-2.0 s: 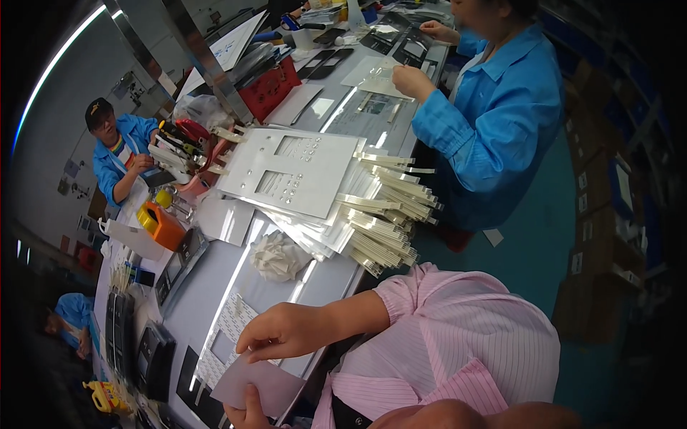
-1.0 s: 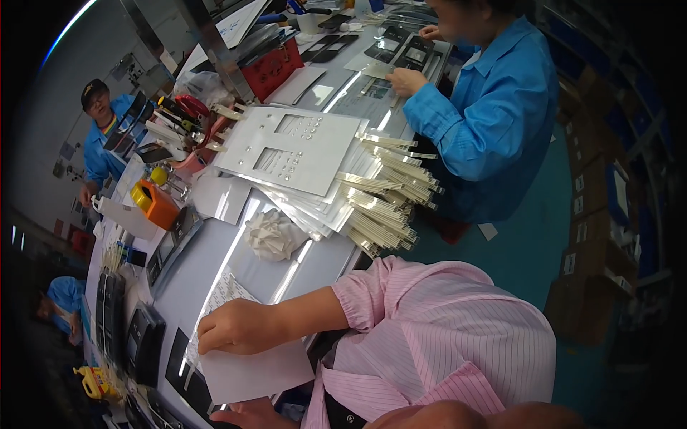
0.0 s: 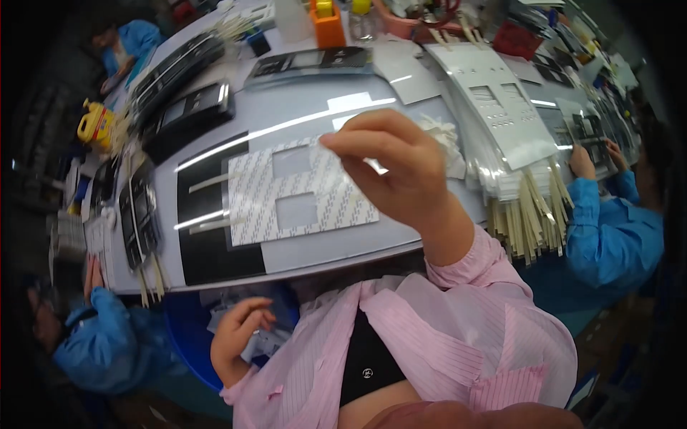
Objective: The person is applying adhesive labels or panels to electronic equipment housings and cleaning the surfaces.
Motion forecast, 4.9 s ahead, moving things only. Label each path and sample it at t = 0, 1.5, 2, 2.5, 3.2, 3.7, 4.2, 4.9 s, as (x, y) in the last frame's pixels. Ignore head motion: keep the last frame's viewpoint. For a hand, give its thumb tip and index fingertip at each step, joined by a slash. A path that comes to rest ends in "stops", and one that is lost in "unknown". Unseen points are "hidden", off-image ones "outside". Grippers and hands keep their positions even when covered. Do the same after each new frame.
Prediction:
white membrane circuit sheet with two windows: (301, 188) (301, 188) (301, 188) (301, 188) (301, 188) (307, 212) (277, 194) (274, 200)
clear protective film: (338, 166) (288, 170) (291, 170) (295, 170) (291, 178) (294, 188) hidden hidden
left hand: (256, 308)/(263, 303) (253, 238)/(248, 222) (253, 239)/(247, 223) unknown
right hand: (347, 151)/(331, 138) (324, 136)/(316, 129) (325, 138)/(321, 131) (325, 137)/(322, 132) (321, 150)/(317, 142) (380, 151)/(376, 126) (462, 175)/(462, 148) (235, 186)/(227, 177)

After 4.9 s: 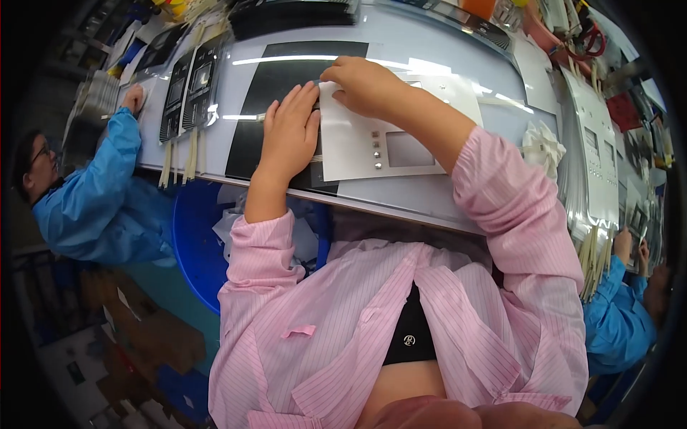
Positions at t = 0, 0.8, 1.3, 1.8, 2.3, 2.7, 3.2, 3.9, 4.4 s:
white release liner with cutouts: (393, 127) (393, 127) (393, 127) (393, 127) (393, 127) (393, 127) (393, 127) (395, 134) (513, 216)
right hand: (334, 91)/(328, 79) (325, 86)/(325, 83) (320, 86)/(322, 83) (319, 86)/(321, 83) (319, 86)/(321, 82) (322, 86)/(320, 82) (323, 85)/(322, 82) (353, 100)/(350, 97) (589, 261)/(589, 255)

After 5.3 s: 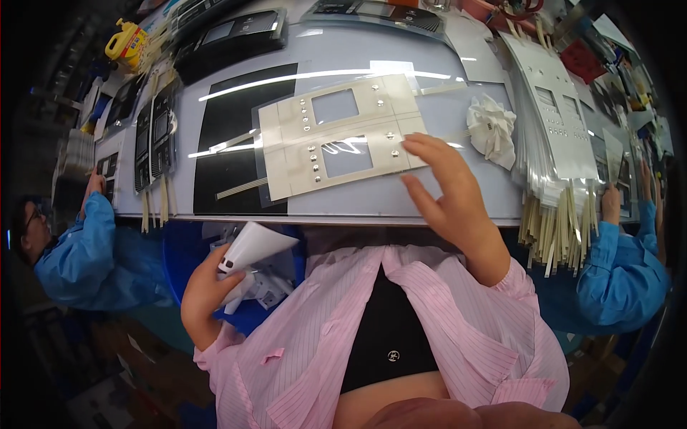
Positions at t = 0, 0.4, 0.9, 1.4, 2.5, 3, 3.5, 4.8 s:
white release liner with cutouts: (255, 247) (261, 260) hidden hidden hidden hidden hidden hidden
black printed overlay panel: (228, 35) (228, 35) (228, 35) outside (412, 69) (334, 122) (355, 86) (335, 99)
left hand: (244, 279)/(244, 256) (249, 184)/(248, 158) (251, 44)/(248, 20) (207, 1)/outside (369, 119)/(376, 91) (126, 199)/(124, 194) (191, 206)/(216, 193) (242, 105)/(247, 107)
right hand: (411, 177)/(409, 143) (438, 175)/(438, 148) (442, 184)/(444, 157) (445, 186)/(448, 161) (414, 131)/(402, 101) (431, 128)/(416, 120) (447, 132)/(432, 117) (428, 95)/(431, 99)

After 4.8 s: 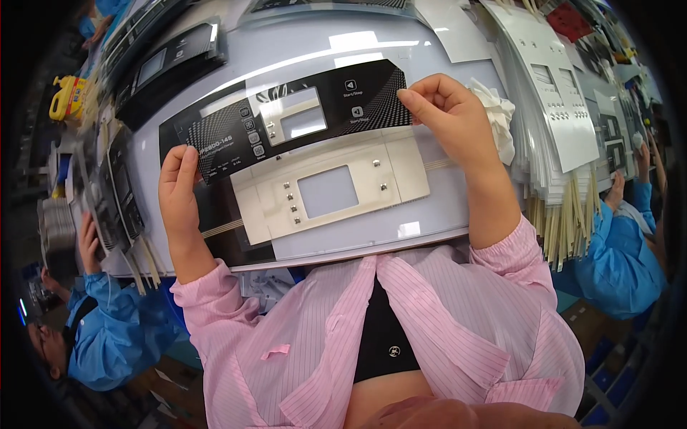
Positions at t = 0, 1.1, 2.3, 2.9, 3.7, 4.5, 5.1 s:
black printed overlay panel: (292, 118) (311, 134) stops
left hand: (190, 152)/(196, 152) (208, 169)/(204, 176) (228, 163)/(221, 166) (231, 160)/(223, 161) (235, 159)/(225, 161) (220, 166)/(211, 172) (222, 166)/(212, 169)
right hand: (405, 94)/(409, 97) (404, 112)/(411, 110) (420, 109)/(426, 107) (420, 105)/(428, 103) (420, 107)/(427, 105) (402, 112)/(410, 108) (405, 112)/(411, 103)

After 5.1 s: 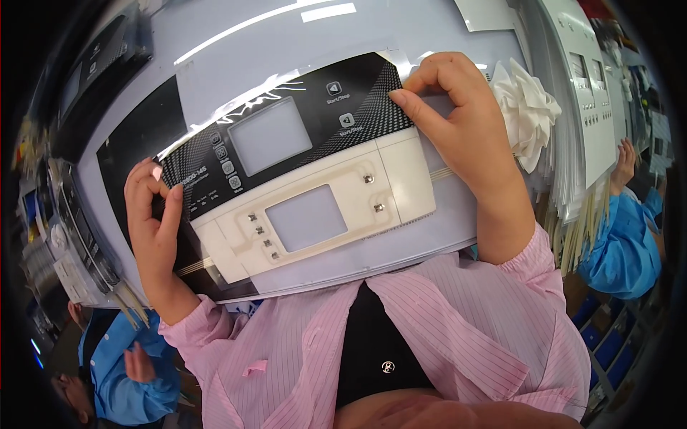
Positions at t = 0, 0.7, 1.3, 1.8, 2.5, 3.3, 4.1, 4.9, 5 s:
black printed overlay panel: (277, 134) (270, 122) stops
black printed overlay panel: hidden outside outside outside (244, 374) (480, 346) (332, 219) (315, 232) (315, 232)
left hand: (175, 190)/(164, 197) (185, 162)/(174, 115) outside unknown
right hand: (406, 98)/(414, 86) (449, 182)/(451, 162) (451, 204)/(451, 201) (443, 199)/(439, 197) (465, 246)/(394, 246) (412, 297)/(402, 281) (481, 209)/(471, 199) (481, 187)/(475, 177) (475, 193)/(470, 183)

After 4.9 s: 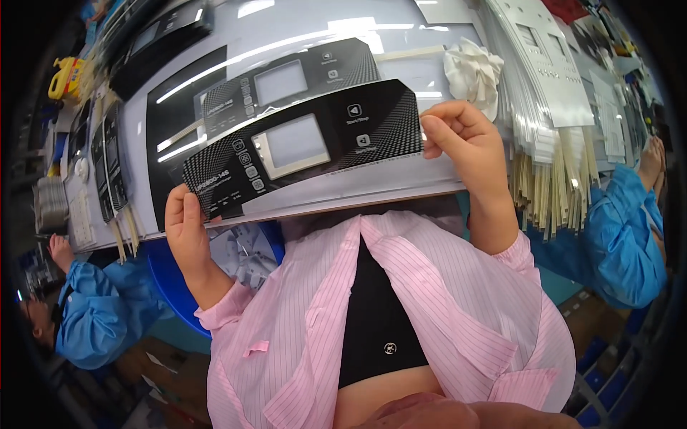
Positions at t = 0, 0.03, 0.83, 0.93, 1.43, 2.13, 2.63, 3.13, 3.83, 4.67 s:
left hand: (190, 191)/(195, 181) (190, 191)/(194, 185) (201, 184)/(202, 189) (200, 185)/(201, 190) (199, 184)/(200, 189) (200, 182)/(201, 188) (217, 177)/(213, 180) (220, 174)/(214, 177) (219, 172)/(212, 178) (211, 178)/(206, 179)
right hand: (434, 118)/(430, 114) (429, 122)/(426, 119) (407, 130)/(414, 123) (406, 130)/(413, 123) (405, 129)/(411, 123) (406, 129)/(412, 122) (414, 125)/(419, 119) (420, 122)/(423, 117) (416, 123)/(420, 118) (409, 129)/(414, 122)

